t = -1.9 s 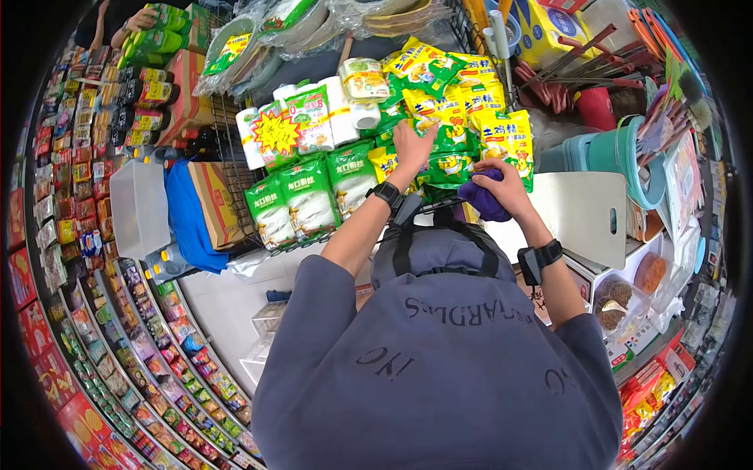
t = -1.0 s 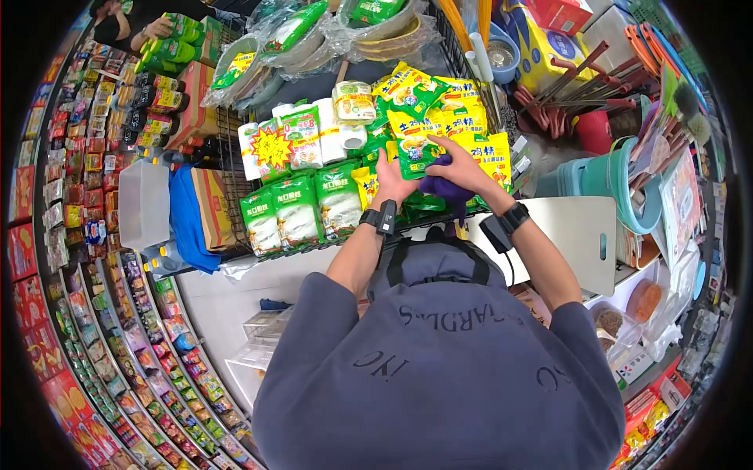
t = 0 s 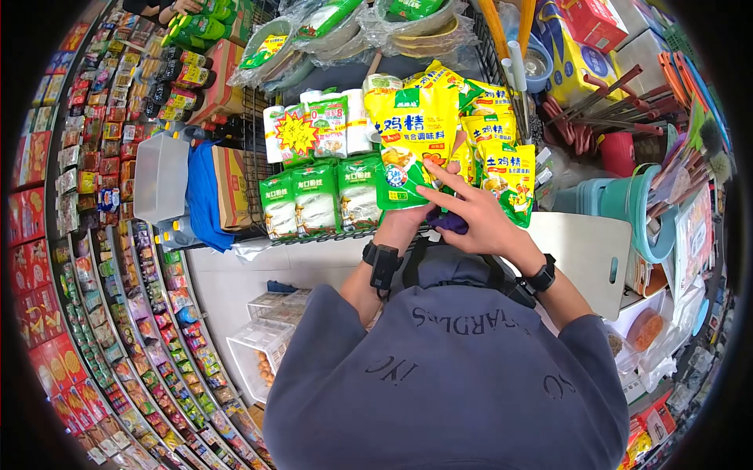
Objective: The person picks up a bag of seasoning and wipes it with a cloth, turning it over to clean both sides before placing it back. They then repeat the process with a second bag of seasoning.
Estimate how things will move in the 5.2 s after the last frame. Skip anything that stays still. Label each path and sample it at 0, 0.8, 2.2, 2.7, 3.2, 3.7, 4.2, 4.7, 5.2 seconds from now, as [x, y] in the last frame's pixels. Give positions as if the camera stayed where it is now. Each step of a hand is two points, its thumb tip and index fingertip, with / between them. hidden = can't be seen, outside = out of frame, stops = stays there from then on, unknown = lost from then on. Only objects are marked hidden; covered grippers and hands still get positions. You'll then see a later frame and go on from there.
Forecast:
purple cloth: [448, 220] [481, 272] [328, 232] [408, 191] [424, 195] [392, 206] [371, 223] [398, 181] [387, 191]
yellow and green seasoning bag: [412, 147] [402, 209] [340, 243] [360, 234] [384, 228] [396, 232] [391, 221] [412, 215] [397, 211]
left hand: [413, 148]/[437, 140] [415, 190]/[459, 186] [351, 240]/[368, 268] [369, 233]/[377, 270] [390, 223]/[405, 261] [383, 243]/[420, 246] [377, 237]/[401, 226] [392, 226]/[423, 230] [417, 249]/[430, 236]
right hand: [447, 230]/[422, 193] [476, 281]/[452, 260] [341, 245]/[316, 234] [403, 194]/[401, 178] [427, 195]/[421, 180] [389, 219]/[383, 195] [379, 240]/[368, 224] [398, 187]/[379, 159] [379, 204]/[373, 191]

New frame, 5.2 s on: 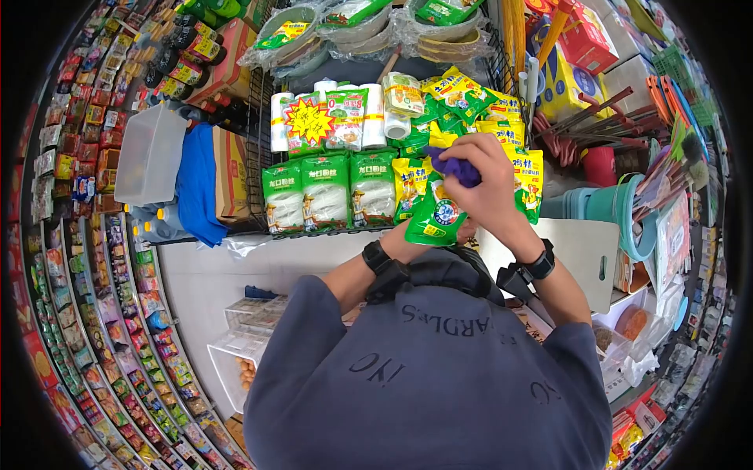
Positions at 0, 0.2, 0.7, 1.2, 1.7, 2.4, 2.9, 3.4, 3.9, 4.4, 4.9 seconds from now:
purple cloth: [458, 168] [436, 202] [431, 199] [447, 219] [525, 216] [518, 234] [504, 220] [561, 194] [542, 196] [511, 210] [487, 208]
yellow and green seasoning bag: [445, 196] [446, 172] [434, 162] [420, 156] [451, 167] [466, 199] [494, 159] [465, 175] [503, 193] [479, 226] [470, 244]
left hand: [466, 233]/[474, 222] [455, 215]/[460, 196] [460, 181]/[469, 173] [450, 146]/[449, 163] [434, 128]/[419, 148] [487, 180]/[454, 175] [442, 108]/[439, 99] [430, 139]/[445, 160] [491, 143]/[507, 160] [473, 182]/[485, 209] [480, 201]/[478, 214]
right hand: [445, 182]/[447, 166] [436, 212]/[435, 194] [429, 208]/[428, 188] [448, 231]/[447, 212] [521, 210]/[523, 198] [509, 228]/[504, 217] [509, 198]/[497, 163] [561, 167]/[561, 166] [532, 191]/[538, 185] [505, 205]/[512, 195] [473, 211]/[484, 195]

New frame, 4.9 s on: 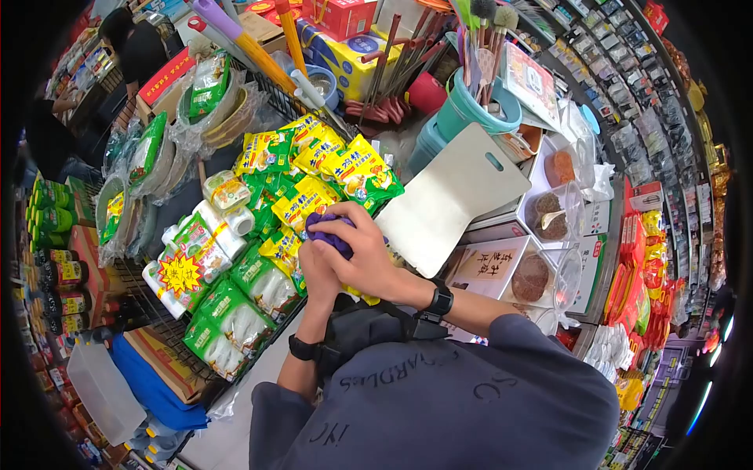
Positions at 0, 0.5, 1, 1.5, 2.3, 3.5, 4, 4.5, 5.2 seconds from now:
purple cloth: [329, 234] [357, 258] [332, 248] [343, 232] [323, 262] [383, 254] [353, 254] [328, 254] [334, 249]
yellow and green seasoning bag: [349, 268] [323, 234] [320, 250] [336, 266] [299, 237] [315, 248] [361, 288] [291, 271] [289, 264]
left hand: [323, 232]/[336, 239] [277, 215]/[304, 201] [282, 229]/[310, 216] [303, 240]/[322, 225] [253, 238]/[278, 211] [265, 240]/[289, 218] [318, 265]/[335, 259] [258, 287]/[278, 272] [289, 268]/[260, 274]
right hand: [321, 247]/[318, 227] [351, 268]/[349, 258] [328, 258]/[329, 245] [332, 234]/[333, 219] [318, 276]/[309, 257] [382, 262]/[376, 249] [360, 285]/[333, 267] [293, 252]/[305, 251] [308, 255]/[315, 245]

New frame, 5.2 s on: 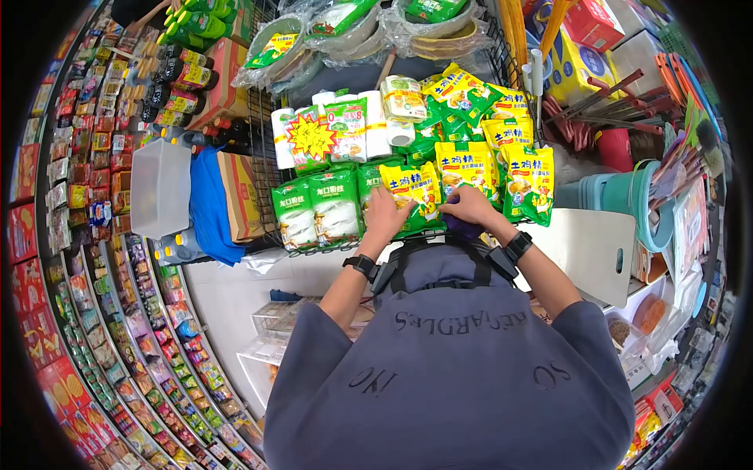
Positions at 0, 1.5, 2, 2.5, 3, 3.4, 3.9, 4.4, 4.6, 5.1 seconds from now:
purple cloth: [462, 223] [491, 231] [474, 206] [475, 206] [509, 209] [474, 226] [516, 200] [516, 176] [497, 170] [474, 206]
yellow and green seasoning bag: [466, 174] [471, 171] [470, 174] [439, 151] [422, 159] [441, 158] [458, 178] [488, 186] [478, 185] [459, 167]
left hand: [415, 206]/[386, 190] [469, 210]/[482, 176] [465, 205]/[464, 175] [434, 172]/[446, 164] [435, 166]/[467, 159] [463, 184]/[474, 166] [444, 156]/[469, 164] [473, 155]/[492, 160] [457, 161]/[488, 156] [426, 167]/[481, 161]
right hand: [440, 211]/[450, 206] [480, 208]/[480, 199] [476, 176]/[468, 177] [479, 167]/[463, 169] [496, 206]/[502, 164] [462, 231]/[447, 184] [518, 179]/[513, 168] [501, 170]/[513, 157] [485, 171]/[497, 156] [470, 224]/[463, 207]

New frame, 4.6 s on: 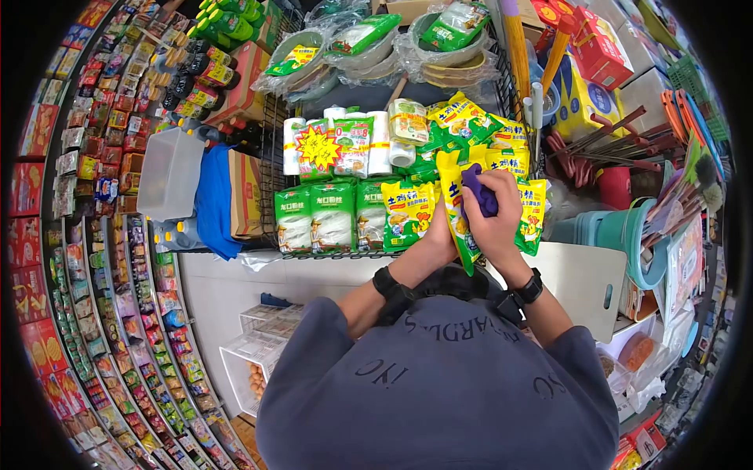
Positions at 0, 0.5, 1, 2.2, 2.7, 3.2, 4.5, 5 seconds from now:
purple cloth: [479, 192] [454, 223] [455, 199] [474, 181] [470, 138] [443, 169] [425, 188] [475, 179]
yellow and green seasoning bag: [464, 207] [449, 189] [447, 173] [441, 168] [447, 191] [445, 199] [448, 179] [440, 190]
left hand: [446, 182]/[476, 180] [418, 186]/[471, 185] [433, 185]/[466, 179] [457, 187]/[471, 203] [469, 218]/[471, 226] [470, 221]/[470, 200] [456, 212]/[461, 213] [451, 204]/[456, 218]
right hand: [468, 192]/[480, 179] [450, 240]/[444, 223] [448, 205]/[450, 191] [462, 204]/[460, 183] [458, 161]/[462, 145] [446, 185]/[437, 171] [430, 208]/[425, 197] [471, 190]/[465, 175]

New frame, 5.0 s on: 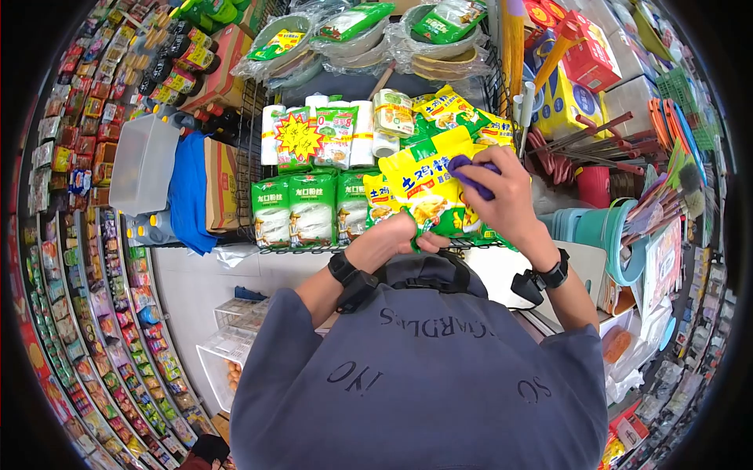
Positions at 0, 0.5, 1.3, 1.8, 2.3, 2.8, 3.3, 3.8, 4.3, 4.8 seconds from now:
purple cloth: [473, 176] [482, 186] [441, 232] [487, 188] [520, 199] [543, 195] [516, 212] [492, 173] [464, 183] [456, 169]
yellow and green seasoning bag: [432, 186] [433, 191] [424, 187] [420, 182] [466, 220] [467, 227] [456, 216] [453, 211] [451, 211] [447, 216]
left hand: [442, 200]/[448, 214] [438, 200]/[461, 218] [433, 194]/[459, 200] [437, 204]/[449, 224] [449, 195]/[438, 177] [440, 184]/[431, 166] [441, 173]/[427, 167] [431, 163]/[421, 169] [433, 163]/[423, 170] [435, 173]/[425, 176]
right hand: [467, 187]/[463, 173] [474, 190]/[480, 180] [440, 244]/[446, 232] [484, 195]/[489, 186] [521, 176]/[520, 177] [551, 173]/[547, 174] [503, 216]/[512, 201] [479, 179]/[487, 170] [458, 189]/[465, 177] [453, 177]/[453, 165]

